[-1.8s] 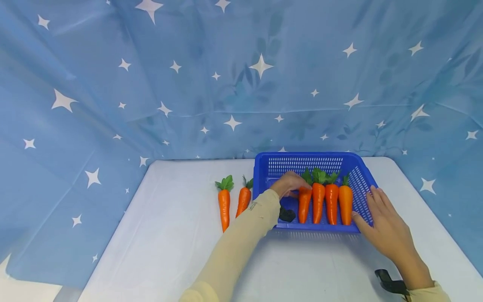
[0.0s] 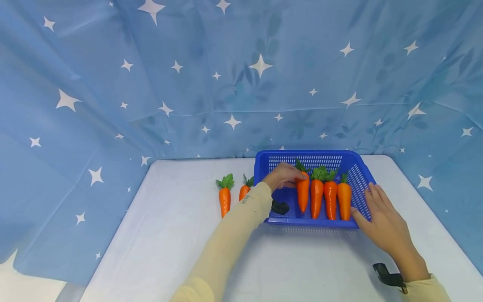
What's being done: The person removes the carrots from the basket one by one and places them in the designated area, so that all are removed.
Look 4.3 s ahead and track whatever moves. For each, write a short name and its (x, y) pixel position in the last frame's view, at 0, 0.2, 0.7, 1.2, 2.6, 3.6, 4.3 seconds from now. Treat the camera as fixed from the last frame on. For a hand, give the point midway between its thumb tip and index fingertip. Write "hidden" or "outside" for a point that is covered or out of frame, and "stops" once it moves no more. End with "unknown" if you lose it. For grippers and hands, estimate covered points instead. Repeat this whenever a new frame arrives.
orange toy carrot with thin dark leaves: (303, 190) (302, 188) (298, 185) (289, 180) (249, 173) (220, 183) (210, 195)
left hand: (311, 178) (310, 176) (306, 173) (296, 166) (255, 157) (225, 169) (213, 181)

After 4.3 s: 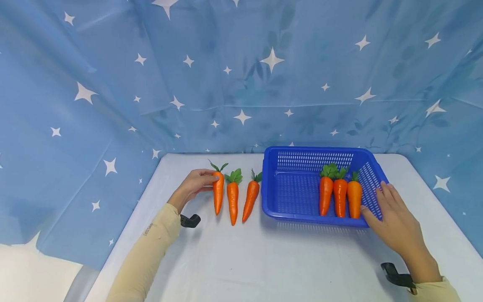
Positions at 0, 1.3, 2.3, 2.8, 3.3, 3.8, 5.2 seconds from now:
orange toy carrot with thin dark leaves: (218, 190) (221, 203) (231, 202) (223, 198) stops
left hand: (222, 176) (231, 187) (230, 186) (228, 185) (219, 173) (214, 145) (278, 134)

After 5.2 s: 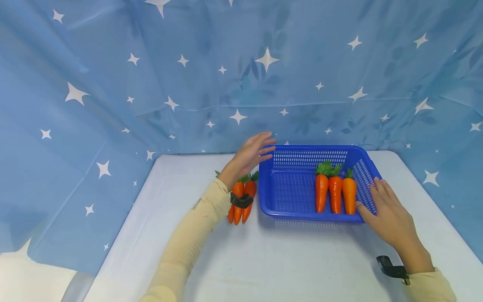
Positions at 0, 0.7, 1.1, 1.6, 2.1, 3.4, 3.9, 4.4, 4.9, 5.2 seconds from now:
left hand: (275, 133) (293, 135) (300, 141) (313, 145) (314, 148) (324, 162) (328, 170) (329, 177) stops

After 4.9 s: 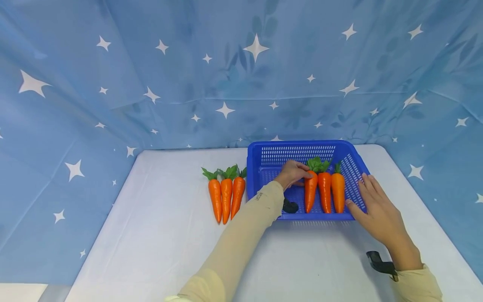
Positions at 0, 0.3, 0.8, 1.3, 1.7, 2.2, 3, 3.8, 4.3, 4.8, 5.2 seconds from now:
orange toy carrot with broad green leaves: (310, 189) (310, 189) (310, 188) (309, 188) (309, 185) (310, 179) (306, 173) (288, 171) (273, 169) (254, 167) (239, 168)
left hand: (317, 174) (316, 175) (316, 175) (315, 173) (314, 170) (315, 163) (310, 154) (294, 152) (278, 149) (257, 147) (241, 149)

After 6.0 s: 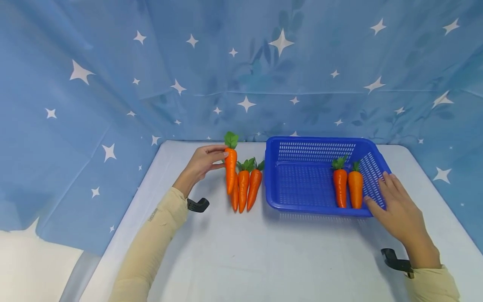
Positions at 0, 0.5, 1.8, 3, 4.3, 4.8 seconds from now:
orange toy carrot with broad green leaves: (230, 168) (219, 177) (223, 185) stops
left hand: (232, 150) (219, 160) (223, 170) (220, 164) (225, 138) (247, 132)

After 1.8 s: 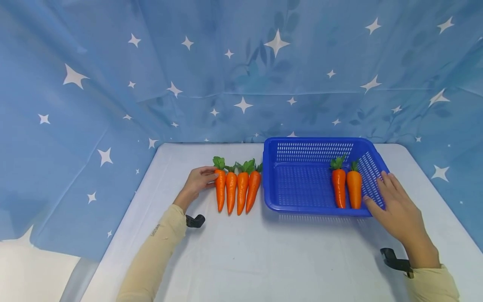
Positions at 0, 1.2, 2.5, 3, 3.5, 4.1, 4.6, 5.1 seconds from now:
left hand: (221, 172) (218, 166) (222, 140) (244, 133) (266, 129) (292, 130) (310, 132) (319, 136)

